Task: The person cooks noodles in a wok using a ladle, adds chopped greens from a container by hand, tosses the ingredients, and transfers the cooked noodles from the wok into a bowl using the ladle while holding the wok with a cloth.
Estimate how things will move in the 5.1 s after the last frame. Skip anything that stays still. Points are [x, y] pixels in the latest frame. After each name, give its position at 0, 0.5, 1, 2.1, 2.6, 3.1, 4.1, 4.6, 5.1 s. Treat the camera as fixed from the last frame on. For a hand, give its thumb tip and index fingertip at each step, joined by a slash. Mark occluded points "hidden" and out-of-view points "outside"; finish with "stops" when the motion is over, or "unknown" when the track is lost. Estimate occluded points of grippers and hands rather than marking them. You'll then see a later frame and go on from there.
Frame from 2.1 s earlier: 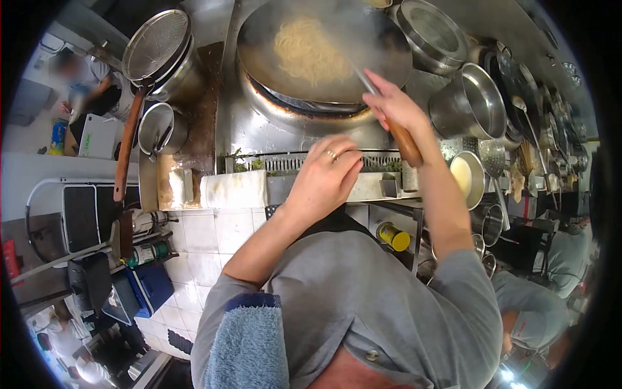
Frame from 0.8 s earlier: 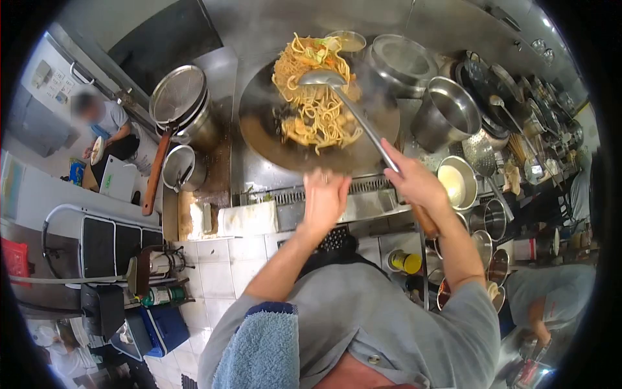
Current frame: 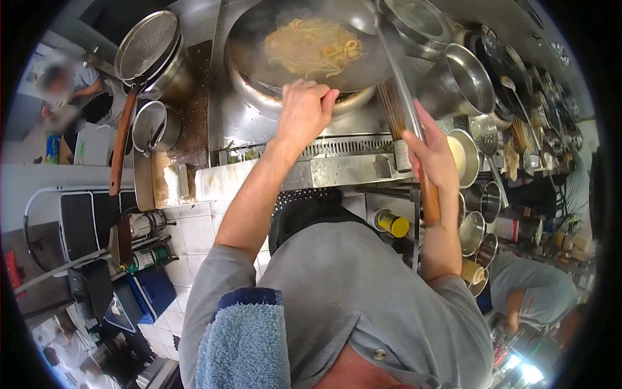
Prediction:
long steel ladle with wooden handle: [405, 92] [381, 68] [384, 58] [363, 62] [355, 78] stops
stir-fried noodles: [312, 48] [301, 37] [302, 42] [310, 44] stops
left hand: [336, 96]/[327, 102] [341, 119]/[340, 104] [332, 154]/[334, 143] [341, 181]/[345, 173] [349, 234]/[352, 229] [366, 260]/[368, 254] [378, 312]/[380, 307] [371, 309]/[373, 305] [367, 306]/[368, 302]
right hand: [403, 134]/[411, 104] [373, 88]/[378, 66] [435, 95]/[407, 63] [373, 87]/[375, 61] [422, 204]/[445, 174] [426, 341]/[431, 337] [421, 336]/[423, 332] [420, 340]/[426, 337] [428, 348]/[433, 348]

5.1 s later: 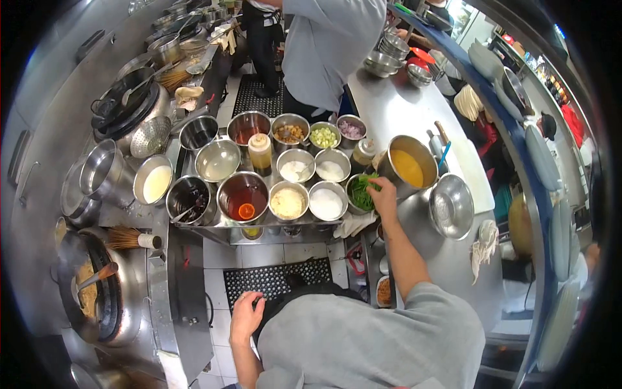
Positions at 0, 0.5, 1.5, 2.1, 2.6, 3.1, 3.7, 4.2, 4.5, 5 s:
long steel ladle with wooden handle: [92, 279] [92, 279] [86, 312] [94, 333] [83, 324] [77, 293] [92, 289] stops
handful of chopped greens: [367, 183] [389, 175] [61, 262] [77, 285] [84, 294] stops
left hand: [262, 300]/[260, 296] [194, 312]/[194, 305] [97, 309]/[99, 310] [126, 338]/[123, 339] [113, 339]/[111, 337] [93, 291]/[94, 292] [154, 290]/[159, 281] [206, 369]/[217, 361] [200, 378]/[201, 358] [247, 375]/[232, 373]
right hand: [370, 188]/[372, 180] [386, 168]/[391, 159] [60, 263]/[56, 260] [57, 275]/[55, 276] [71, 286]/[60, 280] [185, 267]/[182, 260] [195, 286]/[187, 283] [222, 341]/[210, 344] [226, 377]/[204, 381] outside

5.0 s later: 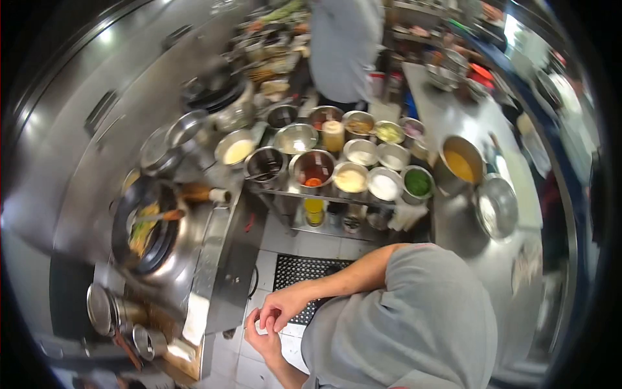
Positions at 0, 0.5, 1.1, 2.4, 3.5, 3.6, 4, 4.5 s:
long steel ladle with wooden handle: [154, 218] [154, 218] [154, 218] [154, 218] [148, 204] [160, 210] [177, 208] [166, 195]
small folded white cloth: [181, 350] [181, 350] [181, 350] [179, 347] [163, 267] [155, 257] [148, 248] [148, 246]
left hand: [270, 314]/[257, 309] [281, 315]/[275, 313] [264, 342]/[257, 342] [181, 343]/[180, 346] [152, 265]/[159, 255] [144, 258]/[150, 248] [138, 246]/[147, 242] [141, 241]/[148, 240]
right hand: [278, 330]/[262, 328] [286, 328]/[276, 323] [270, 349]/[260, 346] [340, 250]/[342, 248] [159, 221]/[158, 211] [169, 223]/[167, 214] [192, 217]/[189, 211] [186, 202]/[181, 195]

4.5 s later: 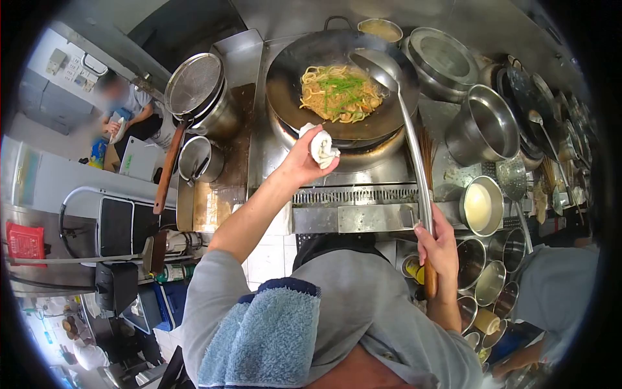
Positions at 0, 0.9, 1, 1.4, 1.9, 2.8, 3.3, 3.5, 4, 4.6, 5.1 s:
large black wok: [342, 86] [345, 89] [346, 88] [348, 86] [347, 86] [342, 85] [342, 85] [340, 85] [341, 85] [349, 94] [344, 112]
long steel ladle with wooden handle: [415, 156] [374, 158] [391, 153] [525, 181] [512, 161] [470, 133] [407, 104] [408, 96] [375, 120] [418, 157] [386, 147]
stir-fried noodles: [340, 94] [339, 98] [337, 97] [340, 95] [340, 95] [340, 95] [340, 95] [340, 95] [342, 99] [349, 100] [332, 80]
small folded white cloth: [321, 146] [337, 151] [338, 150] [340, 148] [340, 148] [328, 146] [328, 146] [326, 144] [328, 146] [342, 156] [339, 197]
left hand: [323, 127]/[329, 136] [329, 133]/[336, 137] [329, 132]/[336, 136] [331, 127]/[339, 138] [329, 128]/[341, 137] [332, 128]/[340, 136] [335, 130]/[340, 136] [327, 129]/[336, 135] [329, 132]/[337, 139] [337, 147]/[340, 150] [339, 173]/[343, 176]
right hand: [417, 230]/[424, 200] [381, 213]/[383, 199] [396, 215]/[397, 200] [526, 201]/[523, 192] [513, 162]/[518, 169] [494, 169]/[484, 157] [404, 164]/[416, 121] [397, 140]/[409, 104] [399, 151]/[385, 116] [442, 193]/[430, 155] [395, 182]/[393, 144]

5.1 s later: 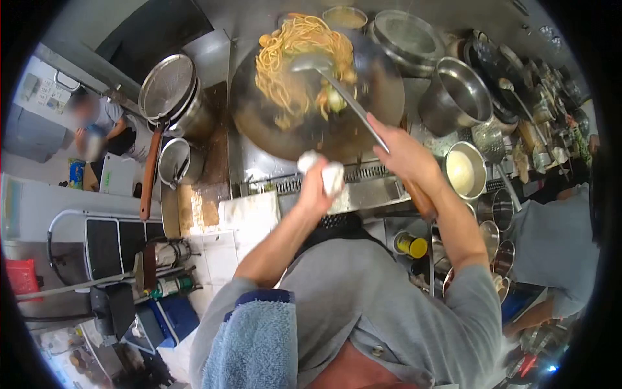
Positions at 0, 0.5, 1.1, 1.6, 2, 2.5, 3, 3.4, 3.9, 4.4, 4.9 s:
large black wok: [318, 95] [316, 82] [317, 79] [311, 79] [306, 87] [300, 72] [305, 68] [316, 74] [325, 78] [317, 80] [314, 71]
long steel ladle with wooden handle: [365, 121] [362, 126] [382, 134] [379, 135] [369, 120] [346, 101] [330, 97] [390, 136] [389, 129] [390, 150] [363, 122]
stir-fried noodles: [303, 66] [314, 69] [312, 78] [310, 68] [305, 61] [302, 78] [300, 84] [323, 78] [315, 71] [308, 85] [316, 68]
small folded white cloth: [326, 173] [316, 159] [306, 141] [305, 141] [315, 163] [303, 124] [303, 126] [317, 142] [309, 137] [305, 147] [308, 135]
left hand: [322, 151]/[327, 154] [315, 143]/[320, 146] [308, 133]/[311, 135] [306, 128]/[310, 133] [312, 143]/[317, 148] [306, 108]/[312, 115] [307, 112]/[309, 116] [317, 123]/[320, 125] [310, 127]/[316, 131] stops
right hand: [380, 151]/[372, 115] [384, 166]/[376, 128] [407, 170]/[396, 131] [400, 171]/[392, 132] [384, 173]/[387, 135] [349, 122]/[351, 102] [355, 122]/[343, 98] [418, 180]/[407, 140] [399, 156]/[394, 124] [419, 189]/[408, 151] [380, 157]/[374, 121]

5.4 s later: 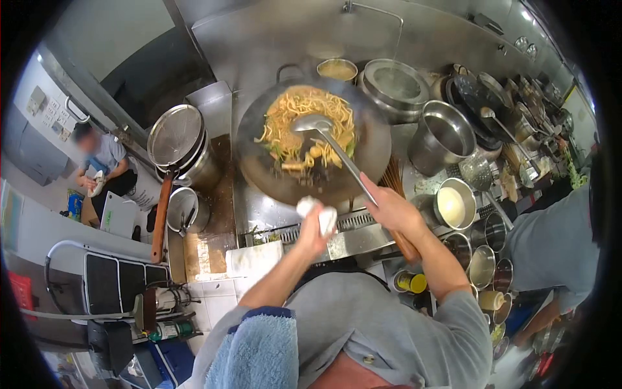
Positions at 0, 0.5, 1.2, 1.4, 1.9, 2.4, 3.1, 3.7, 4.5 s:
large black wok: [314, 140] [313, 134] [302, 132] [299, 130] [300, 130] [304, 128] [320, 135] [318, 154] [315, 131]
long steel ladle with wooden handle: [355, 173] [356, 174] [394, 178] [381, 167] [351, 151] [342, 158] [369, 171] [368, 179] [370, 178]
stir-fried noodles: [308, 126] [312, 124] [299, 136] [297, 135] [296, 135] [306, 137] [325, 124] [309, 127] [315, 138]
small folded white cloth: [321, 216] [318, 202] [306, 184] [306, 181] [305, 180] [303, 180] [326, 203] [322, 224] [317, 187]
left hand: [320, 200]/[324, 202] [317, 191]/[321, 196] [306, 175]/[309, 178] [307, 168]/[310, 173] [308, 167]/[311, 171] [305, 165]/[309, 171] [325, 193]/[328, 195] [322, 205]/[324, 208] [316, 180]/[321, 183]
right hand: [373, 204]/[368, 172] [371, 205]/[367, 173] [422, 216]/[408, 179] [408, 199]/[399, 167] [358, 173]/[355, 150] [366, 180]/[349, 154] [390, 202]/[383, 172] [384, 212]/[381, 178] [390, 205]/[381, 176]

